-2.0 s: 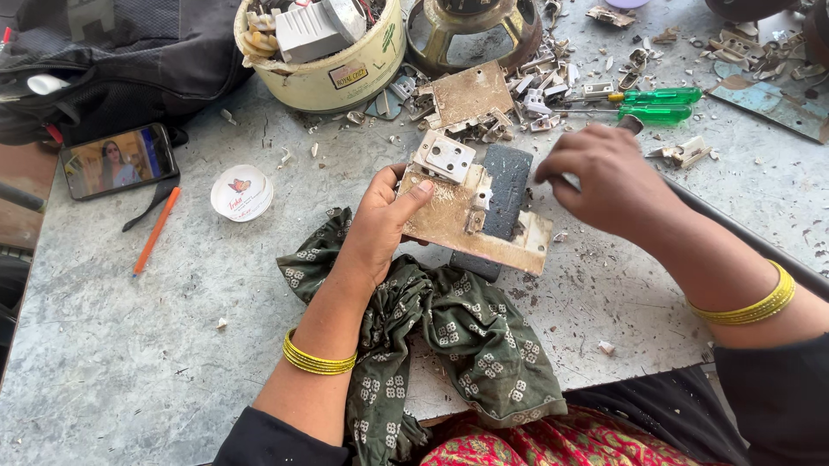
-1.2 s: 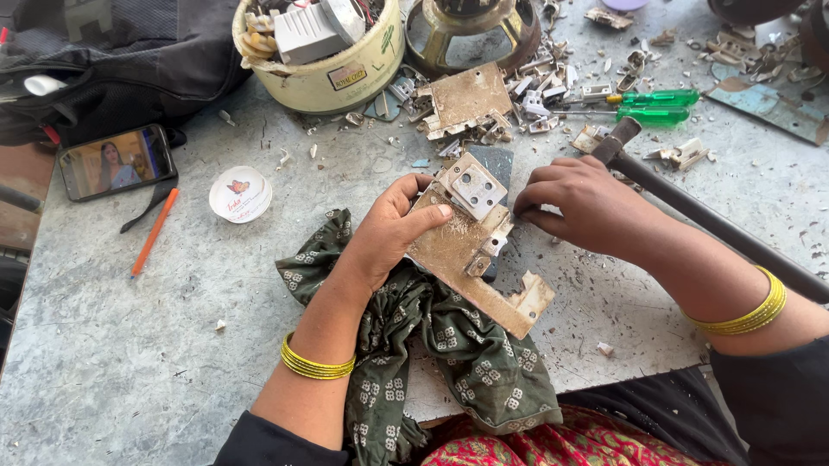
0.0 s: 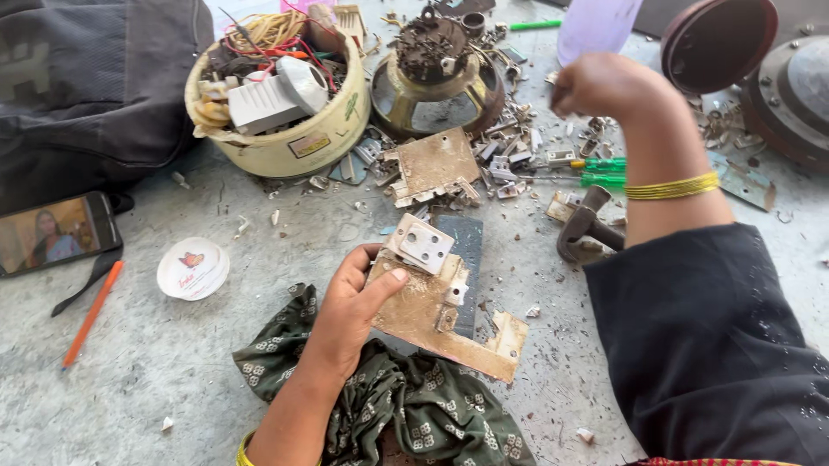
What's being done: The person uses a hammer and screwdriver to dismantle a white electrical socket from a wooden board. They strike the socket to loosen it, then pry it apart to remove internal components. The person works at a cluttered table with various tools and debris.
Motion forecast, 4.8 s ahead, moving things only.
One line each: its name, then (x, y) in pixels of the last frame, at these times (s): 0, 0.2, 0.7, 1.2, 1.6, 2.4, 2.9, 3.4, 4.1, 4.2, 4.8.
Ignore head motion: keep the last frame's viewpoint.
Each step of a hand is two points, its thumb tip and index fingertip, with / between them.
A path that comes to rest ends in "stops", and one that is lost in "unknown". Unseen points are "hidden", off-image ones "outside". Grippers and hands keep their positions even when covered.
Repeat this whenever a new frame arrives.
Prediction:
brown board with white socket: (433, 300) (435, 299) (417, 278) (412, 279) (415, 280) stops
left hand: (398, 273)/(400, 252) (401, 273)/(403, 252) (379, 262)/(375, 241) (375, 263)/(371, 241) (376, 263)/(373, 240) stops
right hand: (556, 114)/(548, 106) (536, 112)/(528, 106) (511, 78)/(506, 62) (468, 56)/(472, 34) (468, 66)/(474, 35) (466, 45)/(470, 34) (464, 63)/(458, 38) (466, 66)/(451, 35) (460, 59)/(446, 60) (463, 89)/(449, 95) (449, 72)/(418, 57)

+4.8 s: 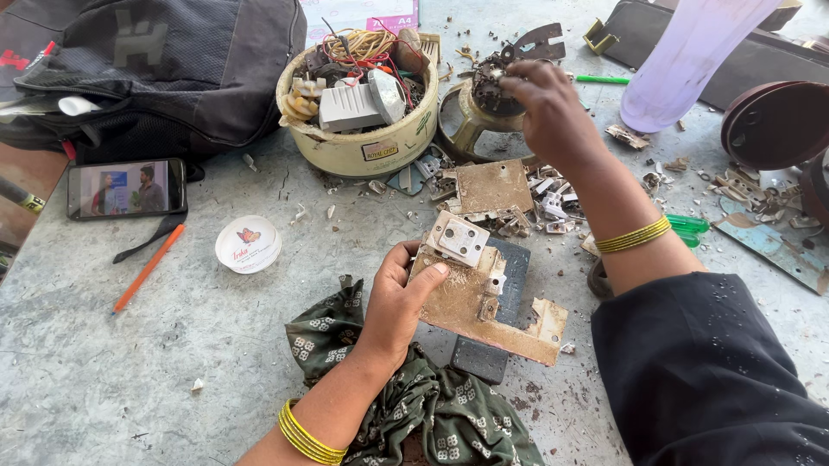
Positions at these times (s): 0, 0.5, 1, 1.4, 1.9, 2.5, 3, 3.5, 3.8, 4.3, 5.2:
right hand: (531, 102)/(505, 84) (529, 111)/(507, 101) (513, 114)/(498, 120) (513, 110)/(493, 97) (521, 112)/(493, 86) (528, 111)/(467, 90) (542, 106)/(510, 126) (551, 104)/(498, 84) (554, 110)/(507, 69) (534, 97)/(509, 79) (502, 105)/(501, 97)

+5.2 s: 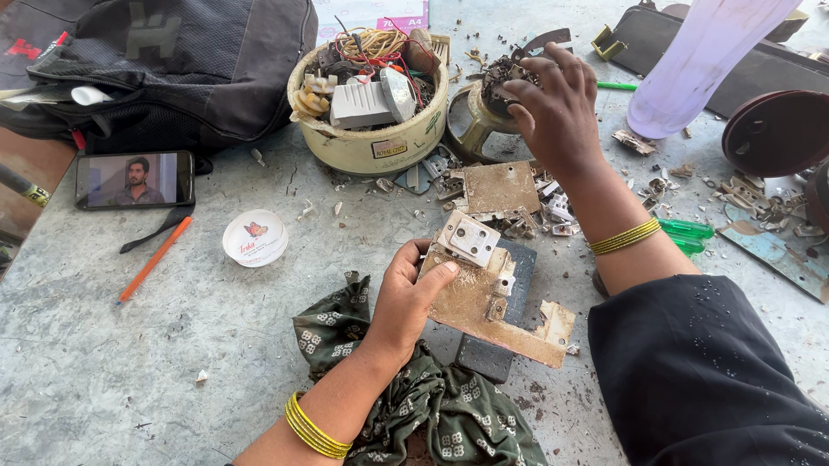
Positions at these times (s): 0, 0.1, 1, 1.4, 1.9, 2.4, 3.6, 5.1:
right hand: (511, 108)/(510, 100) (508, 108)/(508, 104) (506, 101)/(517, 103) (506, 120)/(487, 111) (488, 122)/(487, 94) (535, 119)/(521, 123) (557, 109)/(538, 115) (562, 136)/(562, 82)

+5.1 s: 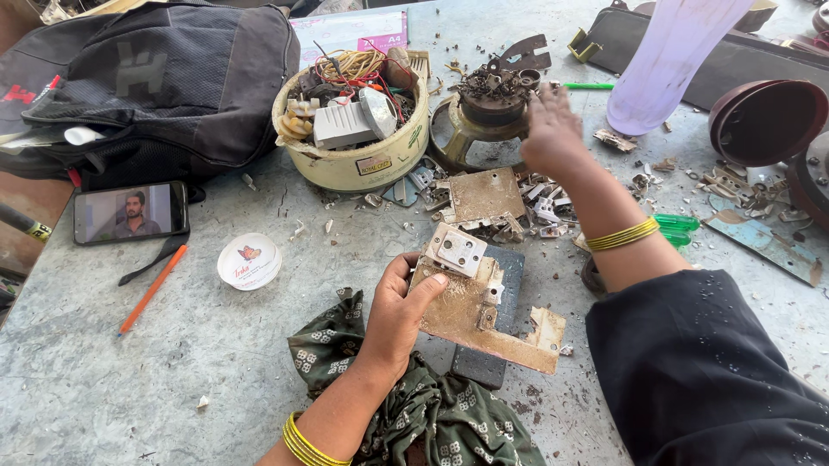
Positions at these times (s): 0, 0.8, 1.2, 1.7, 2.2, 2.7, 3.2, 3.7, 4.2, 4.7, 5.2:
brown board with white socket: (468, 300) (466, 302) (467, 303) (467, 304) (470, 302) (472, 304) (471, 304) (470, 298) (480, 295) (485, 299) (484, 301)
dark claw hammer: (592, 274) (592, 274) (592, 274) (592, 274) (592, 274) (592, 274) (592, 274) (592, 274) (592, 274) (641, 272) (633, 327)
left hand: (439, 278)/(437, 260) (436, 280)/(433, 261) (436, 281)/(434, 262) (437, 281)/(435, 264) (439, 279)/(437, 262) (441, 280)/(439, 263) (440, 280)/(437, 262) (440, 277)/(437, 258) (445, 276)/(440, 255) (461, 281)/(441, 259) (461, 288)/(444, 262)
right hand: (543, 139)/(539, 87) (534, 120)/(540, 57) (530, 117)/(517, 69) (530, 121)/(504, 70) (528, 130)/(533, 75) (512, 119)/(469, 97) (506, 115)/(466, 87) (538, 104)/(547, 33) (499, 250)/(497, 227) (638, 287)/(646, 256) (630, 361)/(632, 332)

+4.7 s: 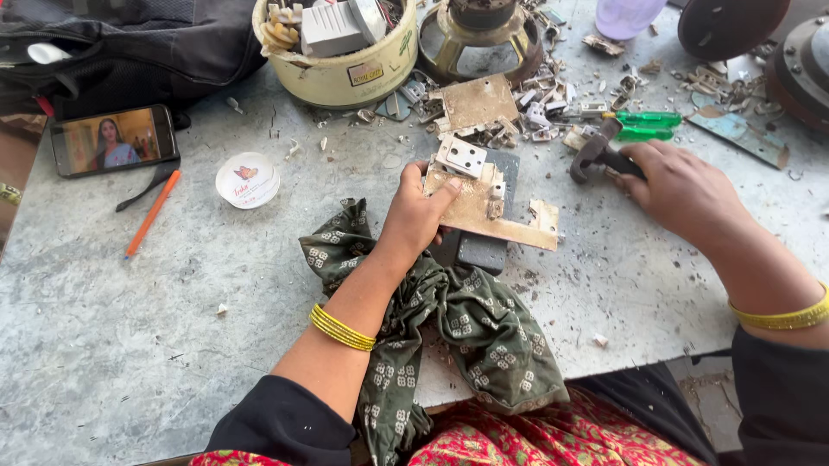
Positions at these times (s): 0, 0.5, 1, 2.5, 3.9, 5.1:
brown board with white socket: (479, 199) (479, 197) (485, 200) (490, 195) (494, 203) (486, 180)
dark claw hammer: (622, 162) (620, 164) (627, 134) (553, 133) (614, 150) (616, 161)
left hand: (457, 181)/(435, 168) (458, 183)/(440, 165) (460, 185)/(444, 166) (466, 183)/(439, 153) (471, 190)/(451, 166) (453, 166)/(449, 155)
right hand: (619, 177)/(626, 150) (616, 203)/(618, 177) (584, 185)/(568, 163) (532, 186)/(547, 167) (617, 184)/(627, 173) (546, 74)/(543, 64)

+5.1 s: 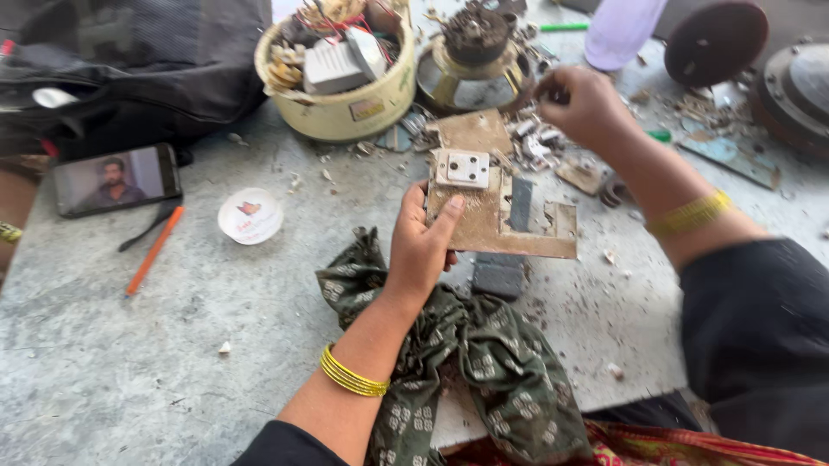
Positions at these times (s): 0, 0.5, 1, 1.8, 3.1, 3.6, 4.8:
brown board with white socket: (490, 212) (462, 187) (458, 177) (455, 181) (486, 201) (485, 216) (511, 226)
left hand: (456, 199)/(451, 189) (429, 186)/(419, 173) (419, 179)/(414, 169) (425, 182)/(409, 166) (439, 188)/(452, 197) (448, 196)/(449, 187) (509, 246)/(498, 218)
right hand: (540, 106)/(537, 97) (496, 130)/(492, 125) (477, 159)/(468, 167) (461, 174)/(472, 173) (473, 150)/(451, 127) (603, 141)/(601, 118) (648, 146)/(650, 131)

